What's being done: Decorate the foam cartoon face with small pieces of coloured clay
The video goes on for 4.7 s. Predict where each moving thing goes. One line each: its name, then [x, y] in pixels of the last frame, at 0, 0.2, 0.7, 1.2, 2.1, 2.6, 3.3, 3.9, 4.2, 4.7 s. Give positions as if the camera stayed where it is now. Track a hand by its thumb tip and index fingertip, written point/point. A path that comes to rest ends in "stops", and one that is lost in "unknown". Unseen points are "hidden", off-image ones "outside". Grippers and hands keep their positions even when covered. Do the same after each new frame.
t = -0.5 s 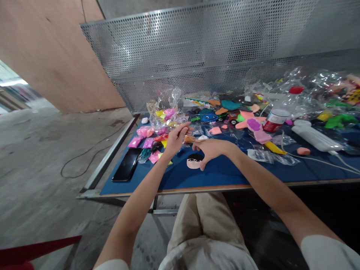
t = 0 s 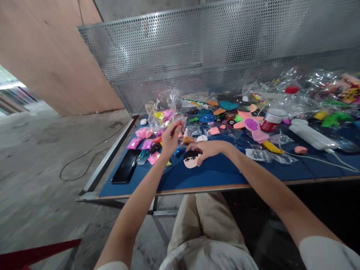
foam cartoon face with black hair: [191, 159] [191, 153] [195, 127] [197, 126] [197, 125] stops
small round red clay piece: [180, 126] [179, 127] [177, 122] [185, 129] [185, 127] [189, 128] stops
left hand: [182, 126]/[183, 122] [181, 125]/[180, 124] [178, 125]/[178, 120] [189, 131]/[186, 128] [187, 129]/[185, 126] [191, 130]/[188, 128] [191, 129]/[188, 128] [191, 130]/[183, 127] [191, 130]/[182, 126] [188, 128]/[185, 126]
right hand: [197, 168]/[187, 154] [195, 162]/[187, 149] [195, 135]/[195, 121] [195, 134]/[193, 119] [195, 131]/[193, 119] [195, 129]/[193, 118] stops

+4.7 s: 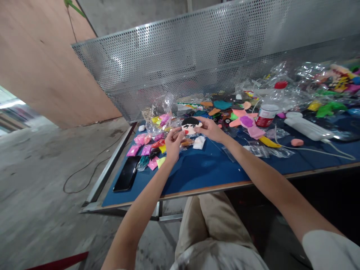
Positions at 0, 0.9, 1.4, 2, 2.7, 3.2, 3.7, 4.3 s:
right hand: [191, 131]/[186, 121] [187, 133]/[185, 131] [186, 134]/[186, 134] [186, 135]/[185, 134] [192, 123]/[192, 127] [190, 126]/[190, 127] [190, 125]/[191, 128] [193, 123]/[193, 126]

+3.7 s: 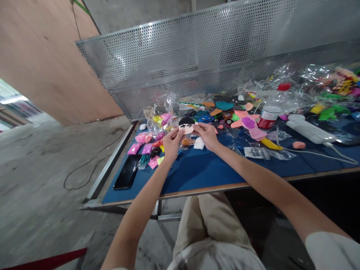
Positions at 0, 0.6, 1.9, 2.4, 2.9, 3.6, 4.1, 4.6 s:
foam cartoon face with black hair: [187, 126] [188, 124] [187, 125] [191, 136] [200, 142] [199, 159] stops
small round red clay piece: [182, 131] [185, 130] [183, 132] [190, 144] [196, 147] [193, 162] stops
left hand: [185, 130]/[182, 127] [189, 134]/[181, 127] [185, 132]/[177, 128] [194, 145]/[189, 133] [196, 151]/[196, 136] [180, 138]/[183, 138] [159, 134]/[159, 133] [165, 144]/[162, 135]
right hand: [192, 125]/[192, 128] [194, 123]/[194, 125] [191, 124]/[192, 127] [190, 132]/[195, 133] [201, 143]/[203, 141] [206, 140]/[210, 145] [182, 137]/[180, 138] [168, 140]/[168, 139]

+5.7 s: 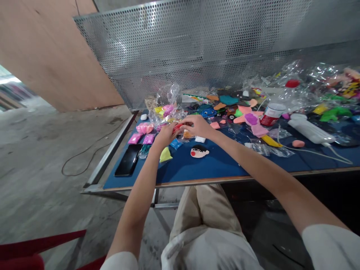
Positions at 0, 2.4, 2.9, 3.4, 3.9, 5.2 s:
foam cartoon face with black hair: [199, 151] hidden [190, 120] [188, 120] [188, 120] [199, 152]
small round red clay piece: [193, 154] hidden [186, 126] [185, 126] [183, 125] [195, 156]
packet of red clay: [178, 127] [161, 135] [157, 138] stops
left hand: [180, 129]/[179, 128] [167, 137]/[167, 134] [189, 130]/[188, 129] [189, 128]/[187, 127] [187, 127]/[187, 123] [160, 137]/[159, 137]

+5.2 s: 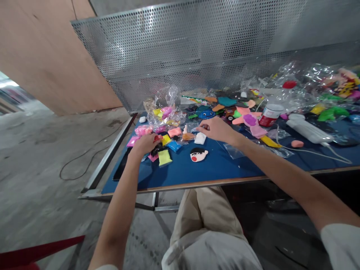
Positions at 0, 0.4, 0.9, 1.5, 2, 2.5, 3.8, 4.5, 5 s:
foam cartoon face with black hair: [199, 154] [199, 154] [199, 154] [199, 154] [199, 154] [199, 155] [192, 129] stops
small round red clay piece: [194, 158] [194, 158] [194, 158] [194, 158] [194, 158] [195, 159] [196, 135] stops
packet of red clay: [157, 139] [176, 131] [178, 135] [164, 141] [154, 144] stops
left hand: [159, 140]/[158, 139] [179, 133]/[179, 135] [183, 132]/[181, 143] [165, 138]/[166, 136] [190, 147]/[192, 144] [198, 153]/[196, 150] [195, 134]/[191, 127] stops
right hand: [196, 129]/[199, 133] [183, 133]/[175, 127] [184, 134]/[177, 135] [204, 115]/[196, 119] [199, 129]/[195, 133] [201, 130]/[199, 133] [200, 132]/[198, 133] [198, 133]/[195, 135] [199, 132]/[198, 133]

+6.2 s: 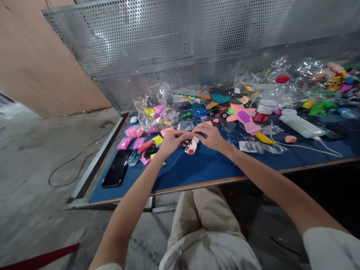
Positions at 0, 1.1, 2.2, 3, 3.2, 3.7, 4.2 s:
foam cartoon face with black hair: [191, 147] [191, 147] [185, 133] [185, 131] [185, 130] [185, 128] [181, 126]
small round red clay piece: [191, 151] [191, 151] [187, 139] [188, 137] [188, 137] [188, 135] [188, 132]
small red clay scrap: [192, 134] [207, 150] stops
left hand: [191, 132]/[190, 136] [190, 133]/[188, 131] [183, 130]/[182, 130] [186, 128]/[183, 126] [187, 129]/[184, 127] [187, 129]/[184, 127] [189, 132]/[183, 126]
right hand: [195, 130]/[193, 133] [188, 131]/[183, 130] [195, 129]/[194, 129] [188, 134]/[189, 136] [188, 135]/[189, 137] [187, 133]/[190, 135] [191, 130]/[188, 132]

